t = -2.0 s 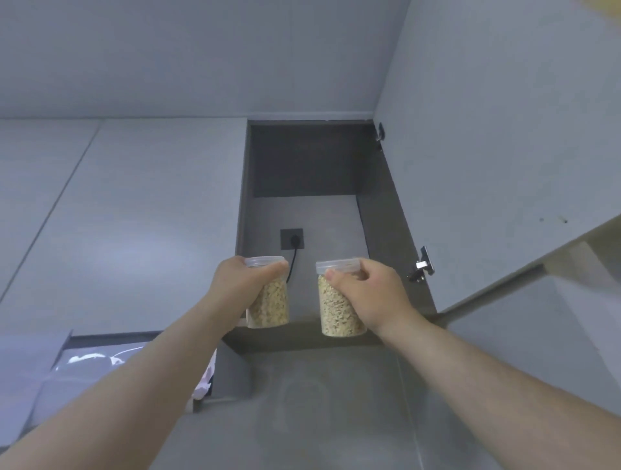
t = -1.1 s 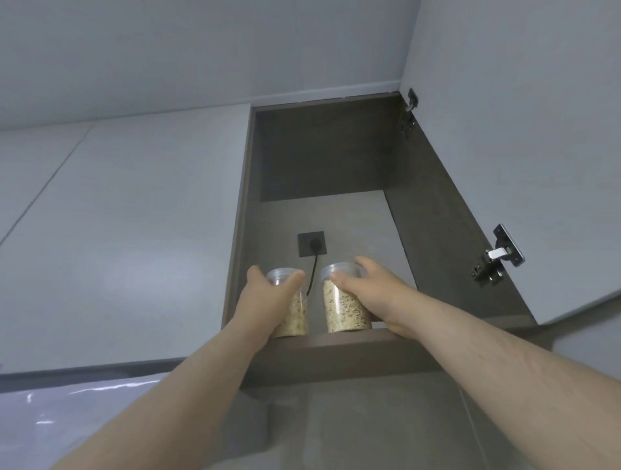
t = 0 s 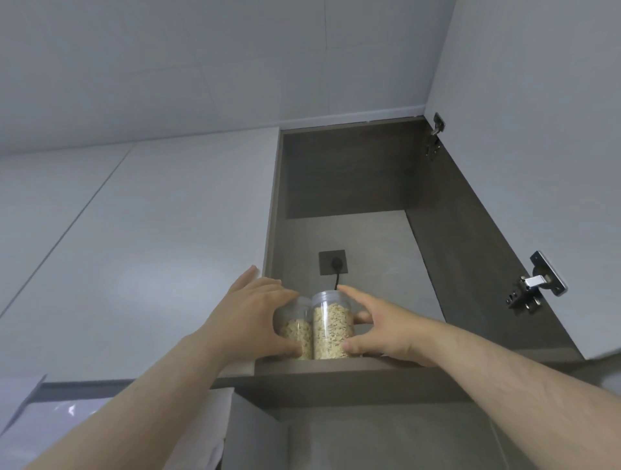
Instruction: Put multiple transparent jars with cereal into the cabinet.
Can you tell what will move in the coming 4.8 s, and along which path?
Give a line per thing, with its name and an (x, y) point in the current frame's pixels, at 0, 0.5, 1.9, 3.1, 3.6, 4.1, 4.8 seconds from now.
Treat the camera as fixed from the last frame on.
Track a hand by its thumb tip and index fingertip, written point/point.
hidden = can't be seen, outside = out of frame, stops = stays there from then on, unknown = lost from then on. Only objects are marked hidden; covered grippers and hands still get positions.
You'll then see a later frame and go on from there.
transparent cereal jar: (333, 326) (331, 326) hidden hidden hidden hidden (329, 312)
right hand: (342, 352)/(337, 285) (337, 332)/(345, 277) unknown

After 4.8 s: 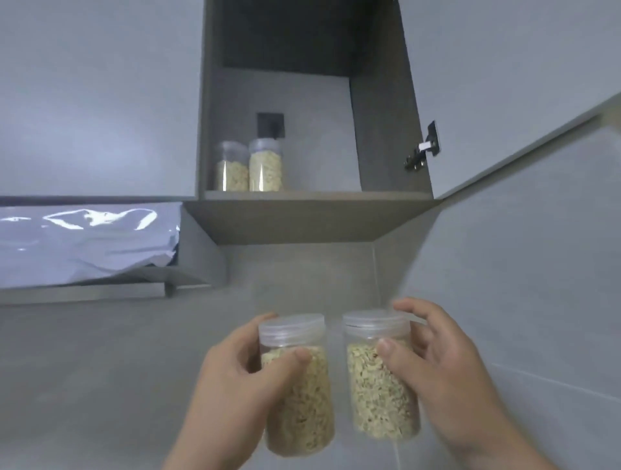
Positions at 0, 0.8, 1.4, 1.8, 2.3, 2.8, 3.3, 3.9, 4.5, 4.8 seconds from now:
transparent cereal jar: (296, 385) (298, 144) (312, 160) (315, 162) (310, 163) (305, 170) stops
transparent cereal jar: (382, 374) (350, 147) (344, 166) (342, 165) (336, 168) stops
left hand: (305, 370)/(306, 323) (304, 118)/(299, 127) (321, 138)/(300, 139) (321, 163)/(309, 124) (315, 178)/(306, 128) (314, 170)/(301, 130) (311, 177)/(301, 133) (312, 183)/(304, 136) (336, 272)/(321, 212) outside/(348, 422)
right hand: (363, 356)/(386, 307) (347, 117)/(357, 110) (337, 141)/(346, 136) (336, 162)/(342, 118) (347, 184)/(334, 127) (344, 185)/(328, 128) (339, 182)/(328, 136) (342, 181)/(329, 136) (362, 289)/(367, 247) outside

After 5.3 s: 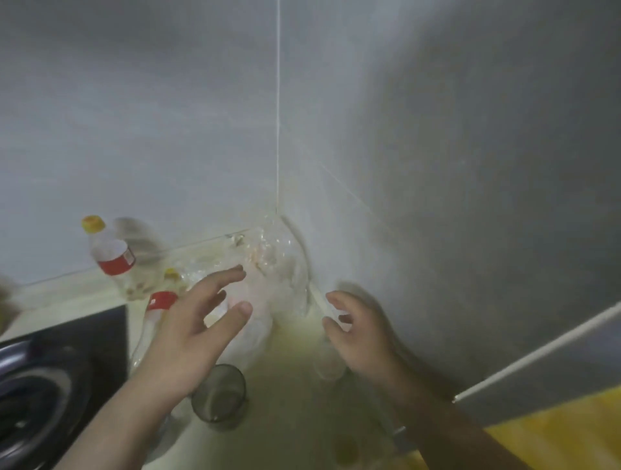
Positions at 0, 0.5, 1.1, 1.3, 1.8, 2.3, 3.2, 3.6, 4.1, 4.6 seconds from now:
transparent cereal jar: (329, 362) (327, 363) (327, 356) (317, 342) (283, 266) hidden hidden hidden hidden hidden
left hand: (246, 309)/(251, 272) (234, 353)/(234, 320) (229, 373)/(227, 330) (228, 373)/(229, 336) (150, 316)/(159, 290) unknown
right hand: (323, 321)/(322, 298) (313, 382)/(323, 339) (320, 374)/(324, 355) (307, 361)/(316, 316) (275, 285)/(293, 197) unknown

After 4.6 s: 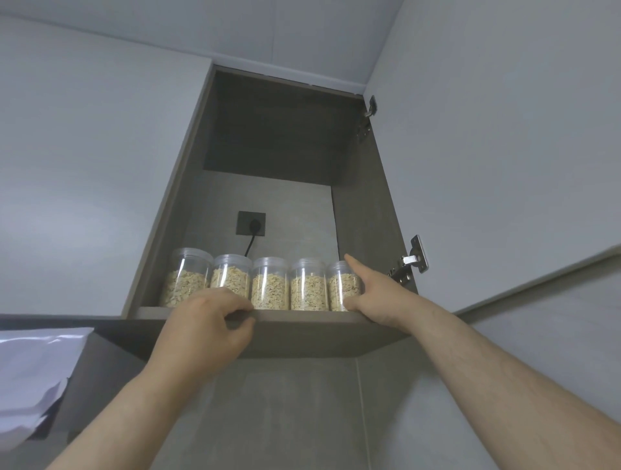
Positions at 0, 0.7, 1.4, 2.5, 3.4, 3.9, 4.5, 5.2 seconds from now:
white cabinet door: (500, 145) (500, 145) (500, 145) (426, 88) (327, 120) (299, 158) (295, 176) (297, 195)
left hand: (250, 318)/(255, 313) (255, 317)/(254, 315) (302, 393)/(290, 318) unknown
right hand: (348, 301)/(344, 249) (351, 320)/(356, 322) (535, 305)/(547, 276) outside (376, 209)/(367, 167) (273, 256)/(291, 218) (264, 302)/(278, 248) (267, 329)/(274, 278)

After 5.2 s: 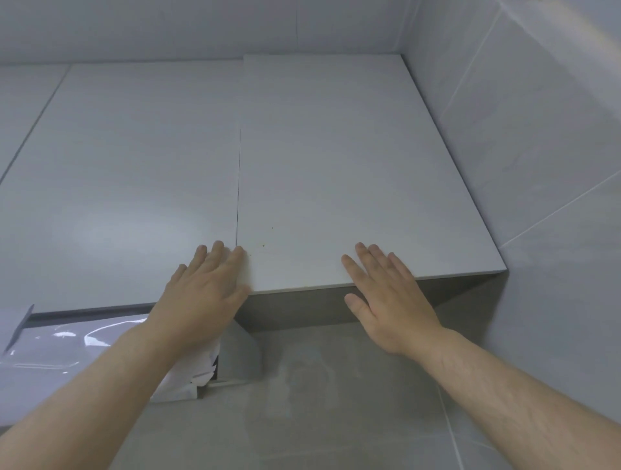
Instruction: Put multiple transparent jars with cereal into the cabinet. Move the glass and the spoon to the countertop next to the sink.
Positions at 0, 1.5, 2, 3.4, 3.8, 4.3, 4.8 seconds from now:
white cabinet door: (349, 174) (423, 336) hidden hidden hidden hidden hidden
left hand: (243, 277)/(241, 247) outside unknown
right hand: (351, 291)/(345, 251) outside unknown

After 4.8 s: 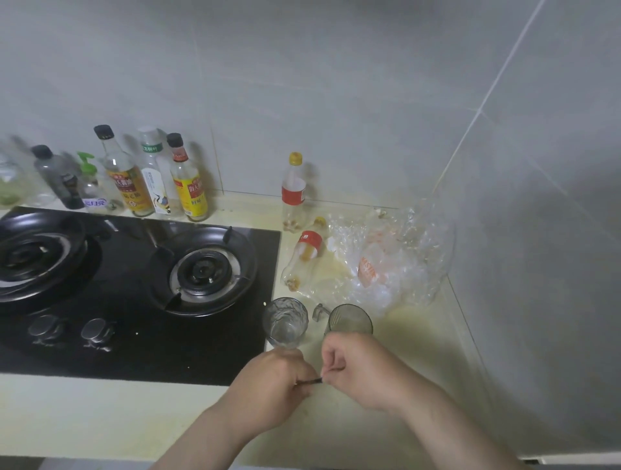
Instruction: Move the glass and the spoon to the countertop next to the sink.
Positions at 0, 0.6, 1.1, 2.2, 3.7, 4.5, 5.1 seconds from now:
metal spoon: (305, 382) (295, 356) (265, 288) (276, 302) (45, 466) hidden hidden
clear drinking glass: (285, 322) (285, 322) (285, 322) (285, 322) (114, 442) hidden hidden
ribbed glass mug: (349, 323) (349, 323) (349, 323) (347, 330) (242, 371) outside hidden
left hand: (319, 384)/(311, 384) (296, 343)/(289, 356) (261, 288)/(263, 293) (273, 309)/(277, 305) (165, 469)/(87, 437) unknown
right hand: (324, 369)/(328, 368) (323, 317)/(319, 309) (358, 335)/(358, 315) (340, 349)/(360, 298) (239, 414)/(228, 337) unknown

